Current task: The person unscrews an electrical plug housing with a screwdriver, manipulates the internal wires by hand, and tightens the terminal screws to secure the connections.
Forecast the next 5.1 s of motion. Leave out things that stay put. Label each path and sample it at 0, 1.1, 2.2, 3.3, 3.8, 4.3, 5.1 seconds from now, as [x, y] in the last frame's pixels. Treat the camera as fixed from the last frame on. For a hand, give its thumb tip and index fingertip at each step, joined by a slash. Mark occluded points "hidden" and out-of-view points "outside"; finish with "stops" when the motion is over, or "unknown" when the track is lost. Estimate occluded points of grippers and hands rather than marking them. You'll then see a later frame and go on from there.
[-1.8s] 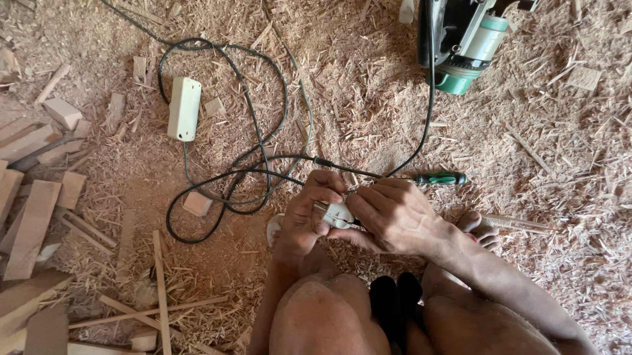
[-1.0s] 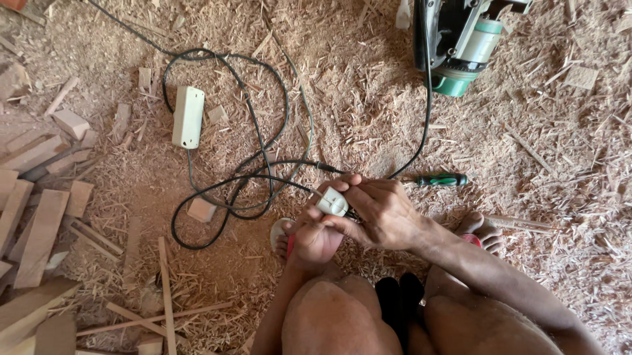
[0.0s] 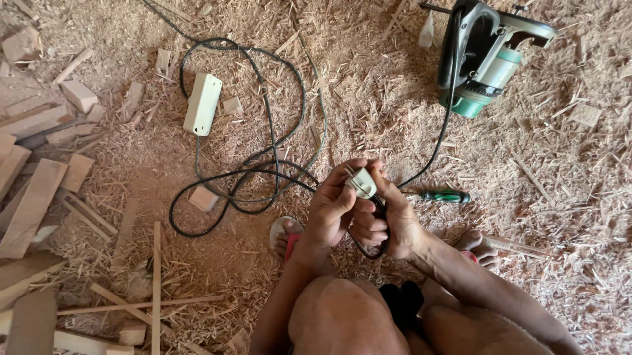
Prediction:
white plug cover half: [362, 182] [349, 183] [339, 195] [345, 180] [375, 162] [385, 161] [378, 174]
white plug base half: [358, 186] [343, 186] hidden [339, 184] [347, 180] [348, 183] [346, 212]
black power cord: [252, 171] [273, 168] [277, 166] [270, 168] [256, 168] [253, 170] [248, 172]
red lighter: hidden hidden hidden hidden [399, 179] [394, 194] [385, 217]
left hand: [347, 192]/[360, 165] [329, 188]/[341, 170] [310, 168]/[343, 188] [323, 175]/[342, 161] [328, 178]/[348, 166] [325, 171]/[349, 168] [346, 191]/[352, 195]
right hand: [382, 169]/[369, 208] [343, 208]/[361, 181] [347, 209]/[353, 195] [347, 201]/[355, 167] [374, 176]/[361, 182] [376, 163]/[392, 150] [376, 197]/[371, 190]

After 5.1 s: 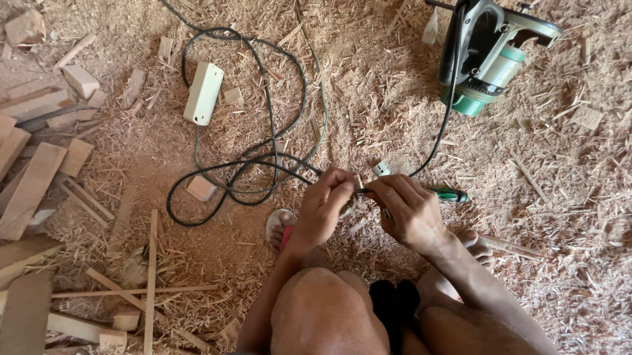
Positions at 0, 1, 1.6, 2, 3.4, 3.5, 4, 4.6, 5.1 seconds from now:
white plug base half: [347, 206] [358, 240] stops
black power cord: [250, 162] [251, 161] [250, 162] [249, 160] [250, 163] [251, 163] [256, 163] [266, 165] [267, 164]
red lighter: [386, 212] [382, 213] [397, 206] [393, 208] [390, 195] [391, 196] [394, 198] [398, 201] [413, 206]
left hand: [347, 185]/[354, 189] [361, 197]/[365, 201] [361, 193]/[364, 196] [362, 202]/[369, 208] [354, 188]/[361, 189] [354, 186]/[362, 187] [356, 186]/[365, 184] [360, 192]/[361, 180] [364, 260]/[363, 229]
right hand: [378, 192]/[373, 185] [371, 193]/[374, 192] [373, 192]/[376, 193] [370, 206]/[364, 222] [371, 182]/[360, 200] [371, 182]/[361, 201] [376, 177]/[373, 200] [371, 200]/[367, 190] [389, 206]/[383, 199]

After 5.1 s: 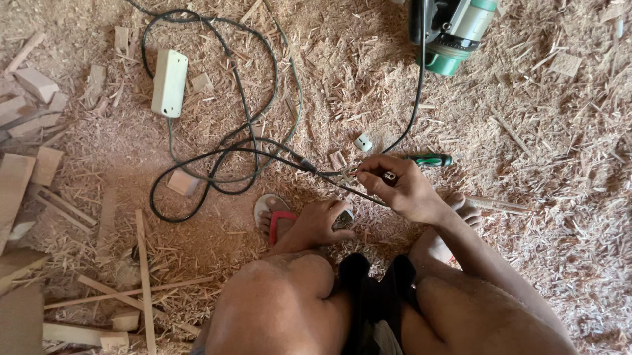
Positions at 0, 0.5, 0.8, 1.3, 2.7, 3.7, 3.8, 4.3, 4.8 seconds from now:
white plug base half: [343, 220] [345, 212] [330, 166] [354, 162] [353, 166] [343, 165] stops
red lighter: [390, 177] [399, 174] [401, 169] [395, 167] [395, 166] [383, 171] [385, 174] [388, 190] hidden
left hand: [351, 237]/[347, 207] [356, 224]/[350, 204] [338, 180]/[335, 158] [342, 165]/[354, 152] [349, 174]/[347, 156] [340, 172]/[342, 150] stops
right hand: [366, 179]/[360, 173] [373, 175]/[367, 169] [379, 166]/[372, 159] [368, 166]/[371, 159] [374, 167]/[369, 160] [355, 172]/[348, 166] [355, 173]/[353, 162] [363, 177]/[366, 171] [355, 177]/[355, 165]

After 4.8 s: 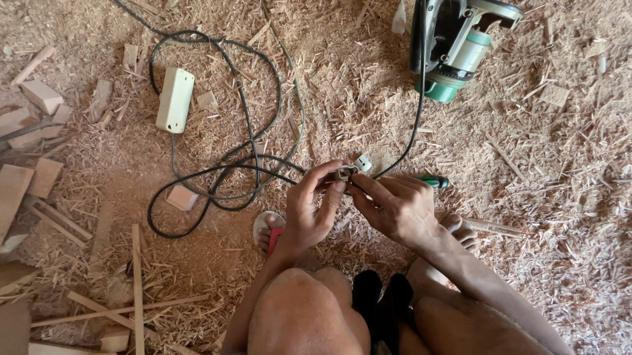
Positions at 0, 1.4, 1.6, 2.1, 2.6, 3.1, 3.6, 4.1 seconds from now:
white plug base half: [346, 174] [350, 177] [351, 178] [352, 182] [352, 183] [337, 182] [328, 182] [321, 182]
red lighter: hidden [388, 183] [389, 182] [385, 201] [385, 192] [379, 183] [391, 165] hidden
left hand: [341, 184]/[340, 166] [346, 185]/[348, 169] [348, 187]/[347, 169] [345, 187]/[349, 172] [346, 186]/[349, 175] [342, 190]/[342, 171] [334, 186]/[331, 171] [327, 190]/[323, 172]
right hand: [356, 189]/[356, 178] [367, 176]/[372, 177] [365, 177]/[373, 178] [368, 191]/[371, 180] [368, 188]/[367, 175] [356, 187]/[354, 185] [374, 161]/[370, 160] [360, 167]/[371, 162]

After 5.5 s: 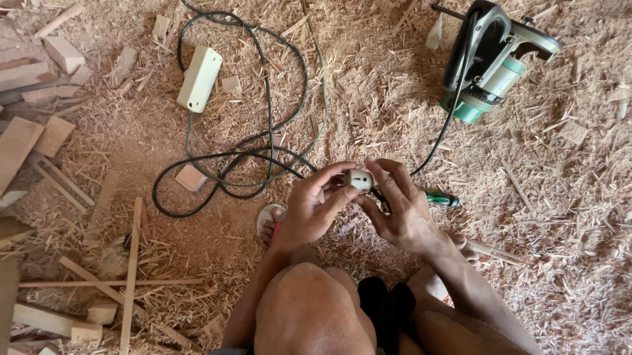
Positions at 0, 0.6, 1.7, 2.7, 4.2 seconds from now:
white plug cover half: [360, 179] [360, 175] [371, 184] [384, 207] [356, 190]
white plug base half: [354, 182] [344, 184] [346, 193] [359, 215] [333, 193]
black power cord: [241, 153] [258, 156] [270, 156] [268, 155] [262, 156]
left hand: [352, 192]/[356, 168] [334, 185]/[342, 165] [349, 194]/[351, 180] [353, 222]/[364, 190] [324, 170]/[354, 195]
right hand: [362, 195]/[365, 169] [366, 196]/[368, 180] [366, 208]/[365, 203] [358, 225]/[365, 194] [365, 209]/[351, 219]

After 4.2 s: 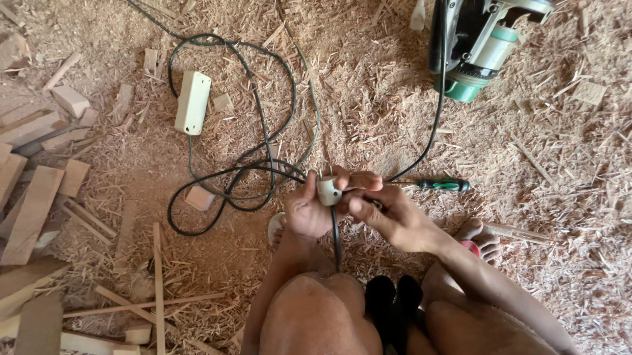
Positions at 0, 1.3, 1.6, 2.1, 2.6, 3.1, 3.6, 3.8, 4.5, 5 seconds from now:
white plug cover half: [329, 190] [319, 193] [319, 194] [311, 193] [310, 195] [315, 194] [318, 196] [316, 194] [317, 188] [315, 186]
white plug base half: [323, 192] [315, 194] [315, 195] [307, 194] [306, 195] [311, 195] [314, 197] [313, 194] [313, 189] [311, 187]
black power cord: [248, 167] [231, 163] [228, 165] [221, 164] [225, 167] [231, 165] [233, 166] [233, 165] [234, 161] [237, 159]
green and black screwdriver: [427, 184] [453, 190] [400, 234] [379, 231] [332, 232] [343, 234] [339, 236] [341, 235] [349, 232] [350, 227]
red lighter: [376, 204] [376, 233] [376, 233] [376, 233] [376, 233] hidden hidden hidden hidden hidden
left hand: [311, 171]/[344, 191] [307, 185]/[328, 194] [308, 188]/[329, 191] [300, 184]/[323, 192] [298, 182]/[321, 195] [299, 182]/[325, 193] [305, 186]/[329, 197] [304, 182]/[327, 192] [307, 180]/[329, 188] [303, 176]/[324, 181]
right hand: [358, 204]/[349, 215] [475, 216]/[473, 196] [458, 292]/[430, 242] [455, 267]/[410, 225] [402, 309]/[373, 259] [388, 291]/[359, 243] [372, 321]/[356, 241] [406, 300]/[354, 269] [407, 288]/[349, 255] [393, 260]/[352, 246]

